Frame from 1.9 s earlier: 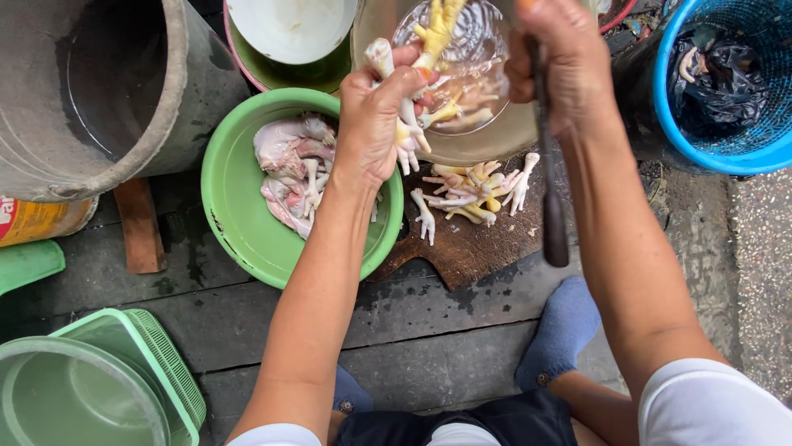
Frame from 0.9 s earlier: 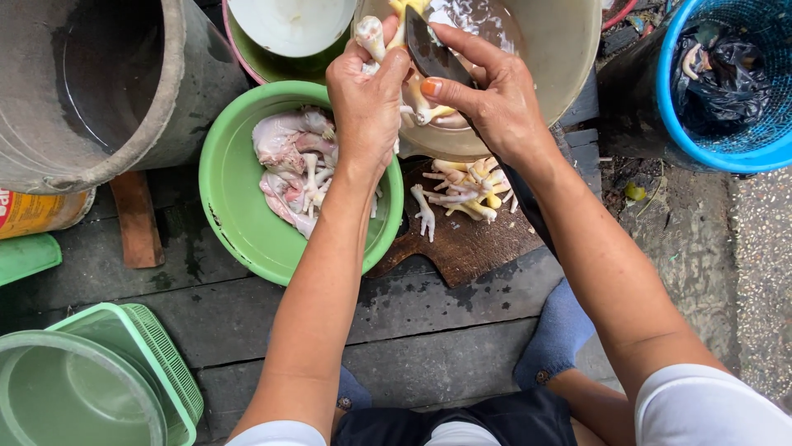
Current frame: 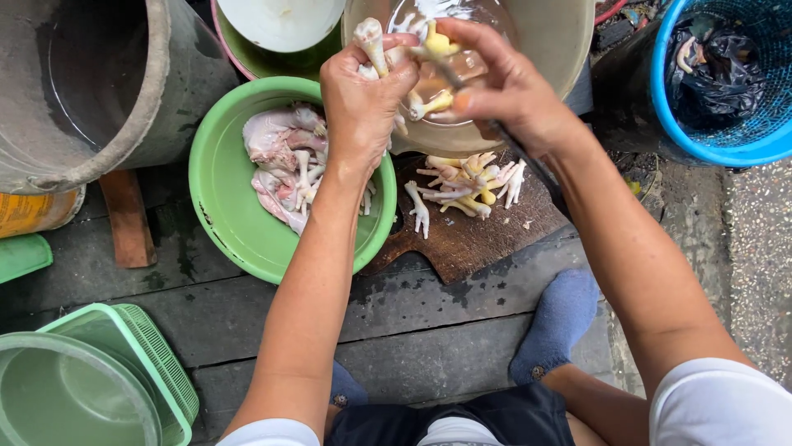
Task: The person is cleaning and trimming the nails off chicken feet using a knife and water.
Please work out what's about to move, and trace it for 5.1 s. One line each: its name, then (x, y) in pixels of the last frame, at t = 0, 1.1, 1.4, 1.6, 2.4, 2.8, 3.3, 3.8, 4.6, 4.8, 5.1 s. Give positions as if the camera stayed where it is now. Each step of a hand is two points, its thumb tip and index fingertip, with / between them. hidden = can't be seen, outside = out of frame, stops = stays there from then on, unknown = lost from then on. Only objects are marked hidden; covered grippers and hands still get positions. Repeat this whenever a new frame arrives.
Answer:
large dark metal knife: (501, 130) (548, 119) (554, 116) (559, 118) (535, 120) (513, 128) (492, 128) (492, 127) (495, 125) (509, 124) (495, 119)
bunch of chicken feet: (391, 68) (404, 59) (460, 50) (457, 70) (453, 37) (441, 24) (454, 82) stops
single pale chicken foot: hidden hidden hidden hidden hidden hidden (431, 13) (417, 24) (415, 23) (423, 19) (421, 19)
left hand: (414, 62)/(415, 42) (415, 19)/(417, 15) (476, 51)/(469, 47) (473, 86)/(480, 64) (466, 35)/outside (449, 7)/outside outside (413, 14)/outside (413, 21)/outside (411, 18)/outside (413, 21)/(418, 9)
right hand: (453, 102)/(440, 39) outside/(546, 14) outside outside (507, 29)/outside (500, 29)/outside (459, 85)/(468, 9) (449, 77)/outside (450, 72)/(452, 12) (479, 40)/(468, 4) (456, 71)/outside

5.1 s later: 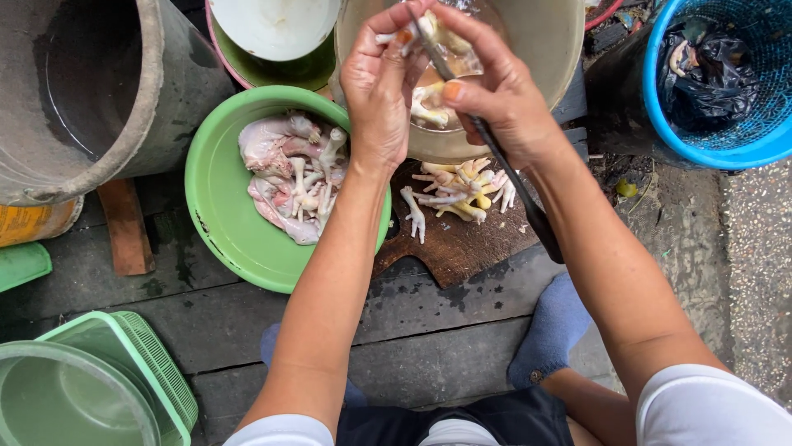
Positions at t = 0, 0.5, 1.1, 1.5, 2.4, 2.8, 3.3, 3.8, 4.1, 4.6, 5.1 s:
large dark metal knife: (484, 133) (521, 135) (545, 131) (552, 132) (509, 141) (517, 137) (569, 125) (471, 173) (473, 248) (483, 207) (483, 207)
bunch of chicken feet: (433, 104) (433, 104) (433, 104) (481, 76) (409, 66) (420, 41) (393, 76) (361, 81) (361, 89) (399, 76) (444, 93)
left hand: (402, 35)/(408, 23) (397, 48)/(388, 34) (463, 87)/(457, 72) (466, 86)/(476, 78) (426, 43)/(434, 9) (453, 44)/(454, 20) (413, 23)/(414, 53) (387, 9)/(380, 13) (384, 5)/(398, 4) (409, 25)/(413, 8) (424, 102)/(450, 58)
right hand: (445, 86)/(443, 13) (499, 39)/(480, 13) (574, 0)/(539, 36) outside/(554, 28) (481, 61)/(466, 12) (479, 54)/(470, 8) outside/(542, 15) (449, 210)/(429, 138) (451, 277)/(420, 239) (468, 160)/(462, 154) (464, 145)/(451, 112)

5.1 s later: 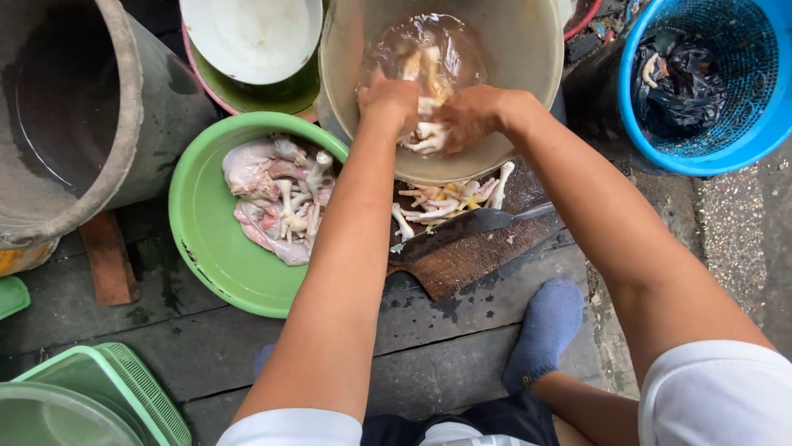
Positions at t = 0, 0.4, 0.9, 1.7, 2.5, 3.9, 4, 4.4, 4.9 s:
bunch of chicken feet: (424, 114) (432, 69) (421, 68) (395, 73) (405, 70) (431, 117) stops
single pale chicken foot: hidden hidden hidden hidden hidden (442, 54) (446, 60) (421, 62) (413, 66)
left hand: (405, 120)/(428, 75) (417, 43)/(426, 28) (398, 24)/(420, 16) (373, 37)/(391, 30) (374, 31)/(402, 26) (437, 64)/(450, 71) (440, 62)/(448, 82) (400, 45)/(412, 56) (401, 35)/(403, 54)
right hand: (447, 160)/(432, 128) (463, 70)/(451, 52) (446, 82)/(424, 27) (415, 68)/(413, 43) (445, 21)/(454, 45) (437, 47)/(432, 25) (442, 36)/(440, 35) (421, 65)/(417, 43) (424, 49)/(433, 57)

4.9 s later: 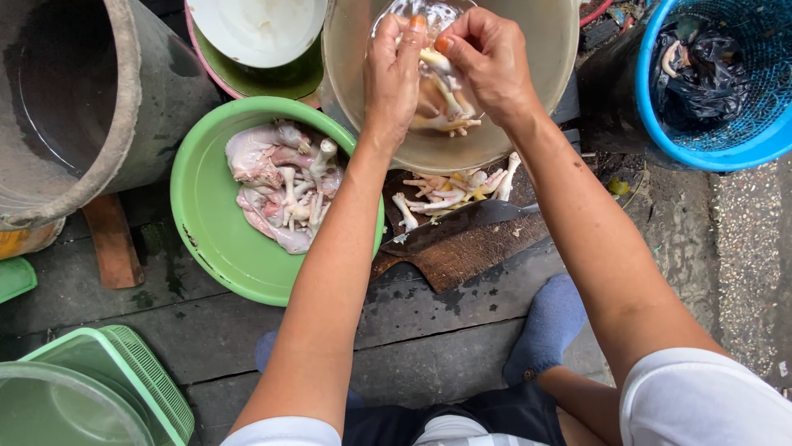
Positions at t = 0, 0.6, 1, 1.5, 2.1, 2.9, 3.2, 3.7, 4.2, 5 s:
bunch of chicken feet: (445, 104) (445, 104) (445, 104) (445, 104) (420, 61) (388, 69) (398, 74) (400, 70) (392, 68) (376, 74)
single pale chicken foot: (428, 55) (423, 50) (414, 34) (423, 60) (435, 30) hidden hidden hidden hidden hidden
left hand: (417, 22)/(418, 42) (414, 25)/(425, 36) (422, 28)/(420, 39) (393, 56)/(398, 43) (435, 39)/(435, 31) (396, 43)/(381, 16) (413, 56)/(413, 24) (427, 39)/(424, 38) (411, 28)/(402, 21) (394, 58)/(373, 38)
right hand: (440, 37)/(449, 46) (436, 45)/(445, 45) (428, 48)/(430, 46) (450, 73)/(449, 54) (447, 23)/(444, 33) (431, 122)/(425, 107) (451, 22)/(442, 19) (440, 16)/(442, 28) (463, 23)/(446, 27) (436, 60)/(432, 55)

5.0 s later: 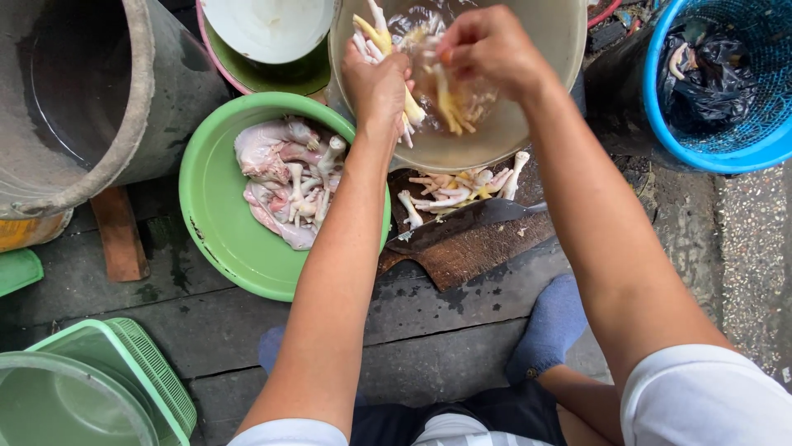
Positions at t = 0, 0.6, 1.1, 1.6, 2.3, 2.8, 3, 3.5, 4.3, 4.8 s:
bunch of chicken feet: (390, 68) (392, 67) (403, 60) (402, 61) (405, 58) (402, 63) (401, 64) (417, 64) stops
yellowish chicken foot: (448, 89) (432, 84) (431, 31) (441, 44) (440, 26) (439, 23) (435, 21) hidden hidden hidden
left hand: (405, 55)/(384, 34) (402, 56)/(388, 34) (425, 31)/(402, 13) (414, 29)/(400, 9) (424, 36)/(410, 15) (408, 20)/(395, 9) (402, 24)/(387, 13) (442, 39)/(425, 20) (434, 39)/(435, 24) (445, 56)/(438, 35)
right hand: (446, 58)/(443, 53) (458, 104)/(440, 71) (439, 52)/(424, 19) (453, 12)/(448, 23) (441, 26)/(441, 22) (457, 52)/(441, 19) (443, 54)/(437, 17) (459, 14)/(462, 6) (460, 9)/(455, 21) outside/(461, 15)

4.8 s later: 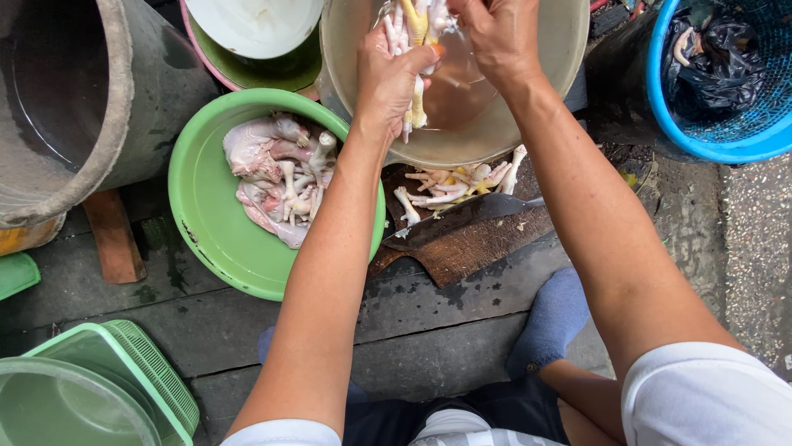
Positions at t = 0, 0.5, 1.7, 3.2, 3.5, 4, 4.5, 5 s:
bunch of chicken feet: (411, 56) (413, 65) (390, 59) (403, 43) (389, 47) (386, 52) (390, 63) (423, 67)
left hand: (437, 47)/(430, 26) (429, 43)/(426, 23) (403, 18)/(398, 14) (431, 33)/(422, 14) (396, 15)/(393, 3) (397, 26)/(383, 6) (394, 28)/(387, 14) (443, 47)/(441, 25)
right hand: outside/(453, 5) (466, 8)/(475, 8) (445, 32)/(438, 8) (437, 27)/(445, 38) (469, 33)/(475, 12) (447, 75)/(441, 64) (441, 82)/(433, 72) (473, 3)/outside

